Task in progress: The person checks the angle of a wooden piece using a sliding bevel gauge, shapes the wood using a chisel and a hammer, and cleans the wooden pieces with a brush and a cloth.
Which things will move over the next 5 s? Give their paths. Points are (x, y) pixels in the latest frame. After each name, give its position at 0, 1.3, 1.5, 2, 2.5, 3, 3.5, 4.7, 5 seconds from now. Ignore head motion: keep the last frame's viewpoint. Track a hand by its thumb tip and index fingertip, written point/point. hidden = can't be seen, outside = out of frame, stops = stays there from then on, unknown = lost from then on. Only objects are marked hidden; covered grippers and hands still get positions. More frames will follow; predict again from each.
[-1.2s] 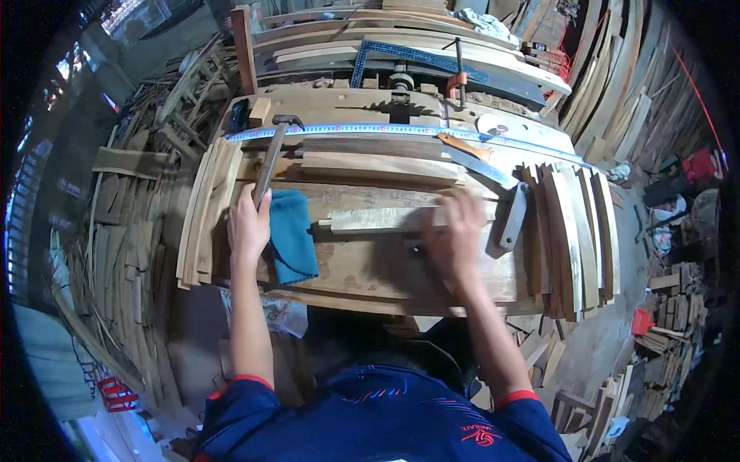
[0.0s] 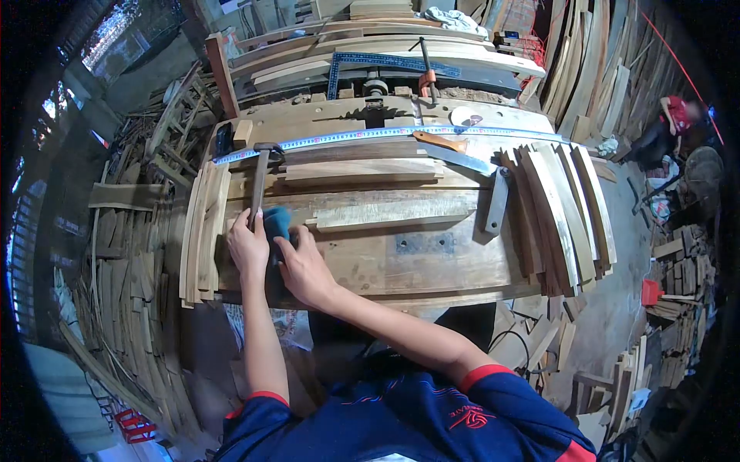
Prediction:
teal cloth: (276, 231) (411, 202) (369, 206) (365, 206) (367, 205) (396, 201) (398, 203) (382, 220) (395, 217)
pale wooden piece with tenon ends: (391, 214) (387, 219) (390, 216) (389, 217) (387, 217) (380, 222) (379, 225) (379, 244) (380, 243)
left hand: (258, 211)/(247, 209) (359, 240)/(348, 212) (353, 240)/(340, 212) (359, 238)/(341, 213) (357, 230)/(345, 211) (359, 232)/(347, 213) (360, 237)/(347, 218) (348, 262)/(344, 235) (350, 261)/(346, 235)
right hand: (284, 261)/(277, 236) (402, 222)/(410, 197) (365, 232)/(371, 202) (359, 230)/(366, 200) (364, 227)/(369, 200) (392, 221)/(399, 196) (393, 224)/(401, 198) (379, 242)/(387, 216) (392, 237)/(399, 213)

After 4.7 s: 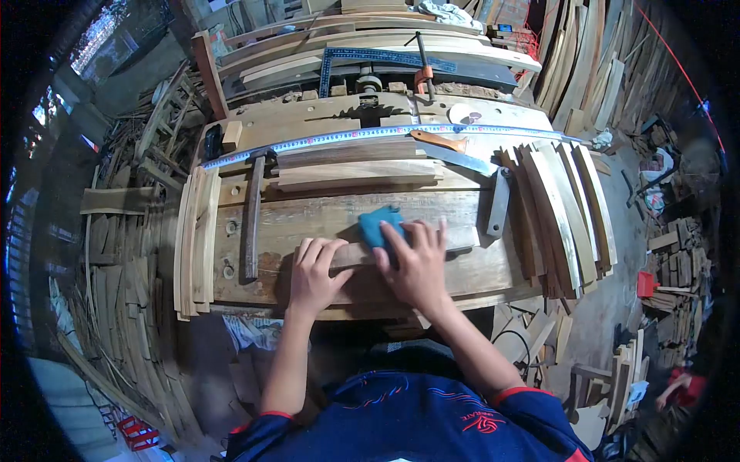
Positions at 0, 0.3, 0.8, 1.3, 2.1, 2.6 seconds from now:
teal cloth: (382, 226) (394, 222) (403, 220) (410, 219) (375, 229) (386, 224)
right hand: (380, 250)/(388, 223) (392, 244)/(399, 219) (402, 242)/(409, 218) (408, 240)/(417, 216) (372, 251)/(381, 223) (381, 248)/(391, 220)

